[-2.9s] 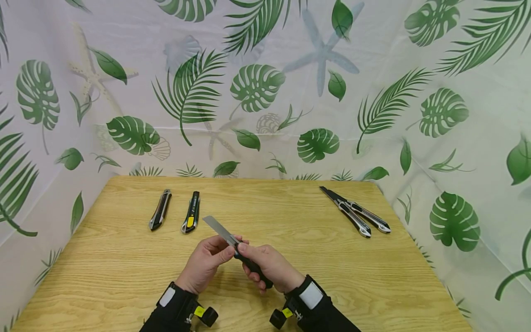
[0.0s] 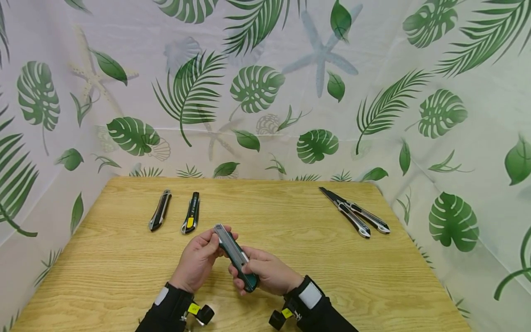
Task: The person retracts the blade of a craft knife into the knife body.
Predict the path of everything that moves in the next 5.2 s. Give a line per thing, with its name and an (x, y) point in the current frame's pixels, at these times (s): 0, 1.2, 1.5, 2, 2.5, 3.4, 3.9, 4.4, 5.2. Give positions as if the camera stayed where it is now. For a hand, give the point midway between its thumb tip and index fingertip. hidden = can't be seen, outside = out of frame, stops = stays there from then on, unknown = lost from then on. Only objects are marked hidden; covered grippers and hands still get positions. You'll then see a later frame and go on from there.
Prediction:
teal and black craft knife: (236, 257) (228, 252) (228, 251) (239, 229) (234, 213) (228, 205) (226, 203) (224, 205) (223, 212)
left hand: (237, 225) (229, 221) (233, 222) (256, 234) (250, 216) (242, 215) (239, 214) (241, 213) (242, 229)
right hand: (243, 253) (242, 253) (242, 254) (251, 245) (251, 245) (251, 252) (250, 253) (250, 253) (258, 244)

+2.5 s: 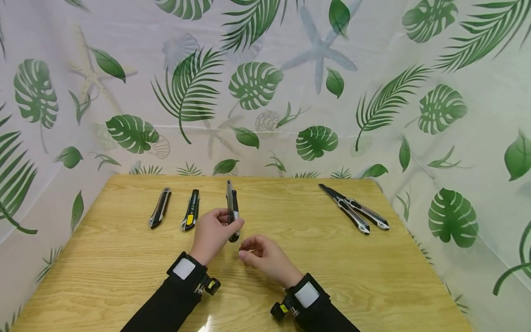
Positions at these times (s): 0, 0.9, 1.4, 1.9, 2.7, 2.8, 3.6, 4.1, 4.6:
teal and black craft knife: (233, 210) (228, 202) (225, 201) (224, 203) (223, 210) stops
silver and black craft knife: (353, 216) (353, 216) (353, 216) (353, 216) (353, 216) (353, 216) (344, 208) (343, 208) (266, 219)
left hand: (250, 213) (242, 212) (238, 211) (240, 210) (241, 226) (243, 228) (243, 229) (242, 229) (240, 221)
right hand: (250, 242) (250, 249) (250, 250) (250, 250) (257, 241) (271, 229) (353, 211) (348, 214) (276, 217)

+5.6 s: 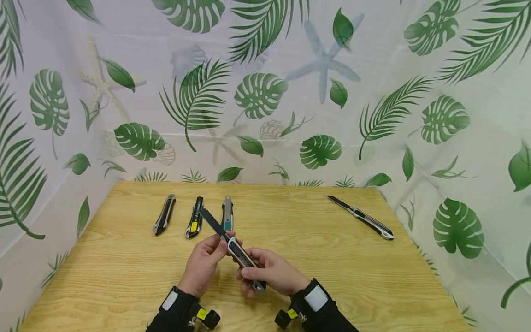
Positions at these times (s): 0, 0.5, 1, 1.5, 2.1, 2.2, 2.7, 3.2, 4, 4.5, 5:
left hand: (244, 230) (252, 237) (254, 239) (254, 239) (250, 238) (250, 237) (246, 234) (243, 232) stops

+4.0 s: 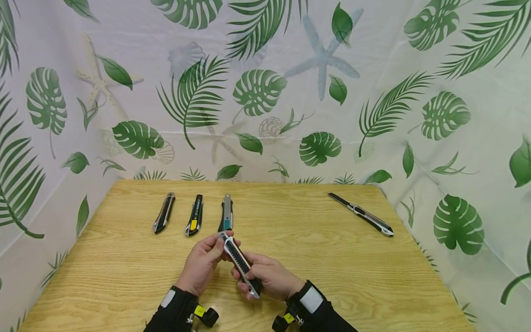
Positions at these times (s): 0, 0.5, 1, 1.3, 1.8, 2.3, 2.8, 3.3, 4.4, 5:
silver and black craft knife: (241, 265) (238, 264) (240, 259) (240, 259) (242, 259) (261, 234) (259, 217) (255, 216) stops
left hand: (240, 228) (240, 227) (240, 229) (241, 230) (241, 229) (241, 236) (245, 239) stops
right hand: (246, 258) (245, 258) (245, 252) (245, 253) (246, 251) (265, 228) (267, 217) (262, 214) (372, 210) (369, 218)

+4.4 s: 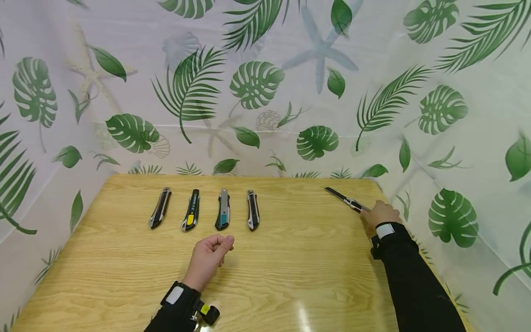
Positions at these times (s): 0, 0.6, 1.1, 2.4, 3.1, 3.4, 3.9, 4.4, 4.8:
silver and black craft knife: (363, 209) (363, 211) (320, 205) (243, 258) (249, 263) stops
left hand: (244, 236) (243, 236) (245, 237) (245, 225) (253, 234) (254, 235) (252, 235) (249, 233) (246, 231)
right hand: (369, 205) (366, 213) (323, 203) (248, 250) (256, 250) (255, 251) (254, 252) (250, 251) (249, 251)

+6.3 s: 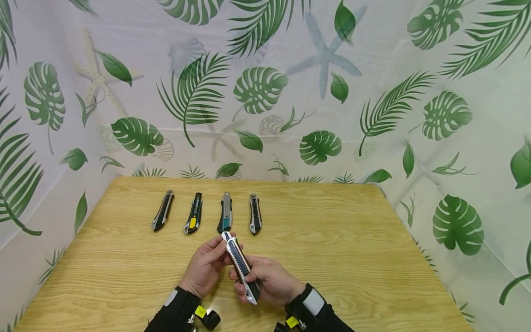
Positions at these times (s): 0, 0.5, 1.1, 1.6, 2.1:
silver and black craft knife: (241, 267) (242, 262) (262, 248) (294, 217) (287, 215)
right hand: (246, 262) (246, 251) (265, 235) (297, 214) (293, 212)

